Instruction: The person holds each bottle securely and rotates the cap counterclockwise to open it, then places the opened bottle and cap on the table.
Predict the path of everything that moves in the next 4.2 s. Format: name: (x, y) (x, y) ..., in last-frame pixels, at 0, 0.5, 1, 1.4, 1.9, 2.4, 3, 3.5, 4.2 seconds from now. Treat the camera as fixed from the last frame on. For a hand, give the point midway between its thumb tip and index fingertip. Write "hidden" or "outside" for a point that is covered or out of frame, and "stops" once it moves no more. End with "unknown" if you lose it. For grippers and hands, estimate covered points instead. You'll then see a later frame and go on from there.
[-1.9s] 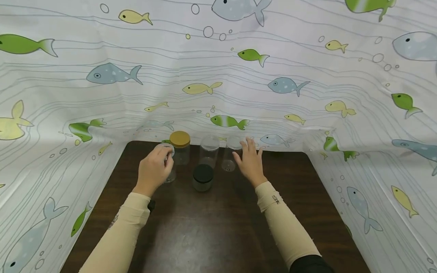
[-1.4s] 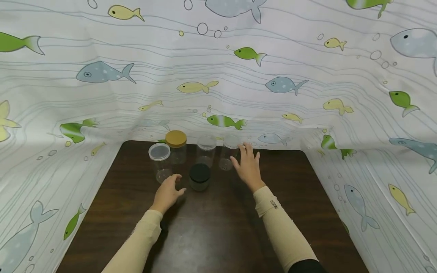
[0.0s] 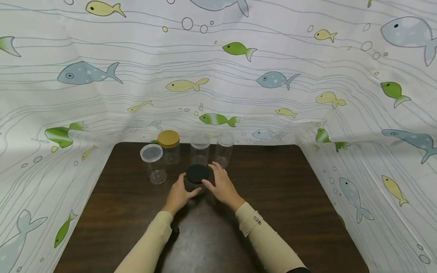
short wide clear jar: (195, 184) (195, 187) (197, 189) (196, 191) (194, 194) (195, 192) (195, 193) (195, 192) (194, 201)
black lid with white lining: (197, 173) (200, 176) (204, 179) (202, 182) (202, 184) (204, 179) (201, 181) (203, 179) (197, 185)
left hand: (189, 182) (191, 185) (195, 187) (195, 188) (195, 191) (193, 188) (195, 190) (193, 191) (191, 197)
right hand: (202, 173) (196, 180) (198, 179) (196, 181) (195, 184) (199, 179) (197, 182) (198, 180) (192, 187)

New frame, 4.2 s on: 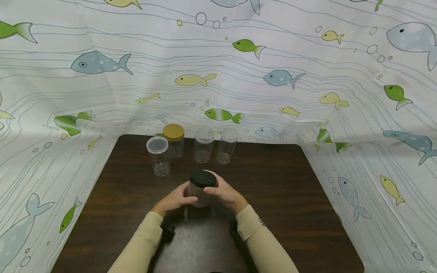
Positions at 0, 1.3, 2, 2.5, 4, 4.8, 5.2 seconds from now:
short wide clear jar: (199, 193) (201, 185) (200, 193) (201, 188) (201, 196) (200, 185) (201, 196)
black lid with white lining: (203, 178) (210, 172) (205, 178) (208, 173) (205, 180) (209, 173) (203, 180)
right hand: (198, 180) (204, 173) (199, 180) (202, 175) (199, 182) (204, 175) (198, 182)

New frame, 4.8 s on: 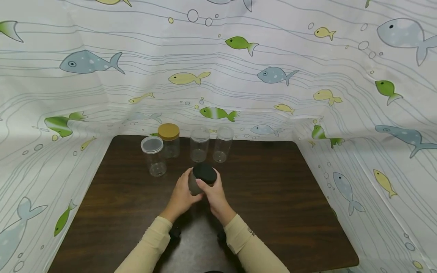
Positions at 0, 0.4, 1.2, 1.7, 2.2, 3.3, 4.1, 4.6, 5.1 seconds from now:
short wide clear jar: (196, 184) (197, 195) (196, 190) (197, 190) (194, 190) (189, 182) stops
black lid with white lining: (205, 172) (199, 179) (202, 175) (206, 172) (215, 169) (219, 174) (228, 185) (231, 184) (231, 185)
left hand: (196, 182) (194, 192) (194, 188) (194, 192) (190, 189) (185, 185) (183, 186) stops
right hand: (200, 174) (194, 181) (197, 177) (205, 174) (213, 170) (216, 175) (224, 184) (227, 184) (228, 186)

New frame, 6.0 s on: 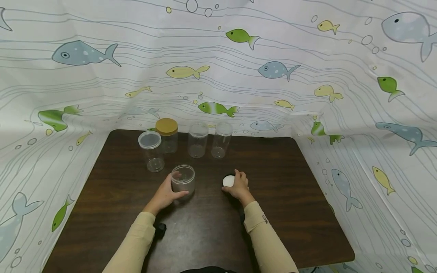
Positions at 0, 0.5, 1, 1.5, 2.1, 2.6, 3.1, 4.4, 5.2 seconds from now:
tall slim clear jar with translucent lid: (221, 140) (221, 140) (221, 140) (221, 141) (221, 141) (221, 141) (223, 143) (196, 166) (189, 179)
left hand: (179, 183) (179, 185) (179, 185) (176, 185) (177, 187) (176, 189) (175, 189) (175, 170) (180, 174)
right hand: (226, 179) (225, 167) (225, 151) (222, 145) (219, 142) (218, 141) (220, 143) (197, 172) (190, 183)

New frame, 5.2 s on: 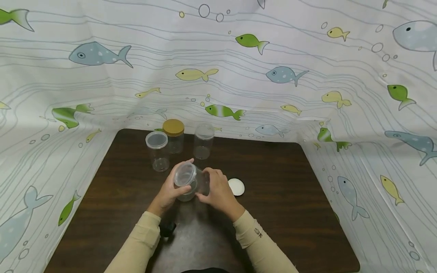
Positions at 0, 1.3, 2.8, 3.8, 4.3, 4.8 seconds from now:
tall slim clear jar with translucent lid: (195, 180) (195, 178) (195, 179) (195, 181) (200, 193) (200, 192)

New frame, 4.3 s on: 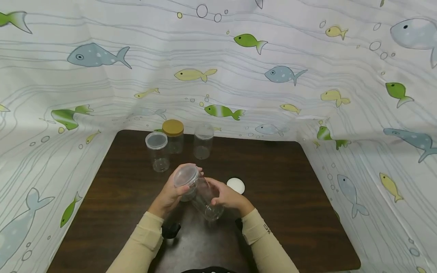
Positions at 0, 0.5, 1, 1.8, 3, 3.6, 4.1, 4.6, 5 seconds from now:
tall slim clear jar with translucent lid: (200, 193) (200, 192) (200, 188) (204, 190) (202, 193) (201, 189) (198, 181) (198, 178) (199, 177)
left hand: (189, 176) (190, 176) (191, 173) (193, 173) (191, 172) (190, 171) (188, 168) (188, 167) (188, 165)

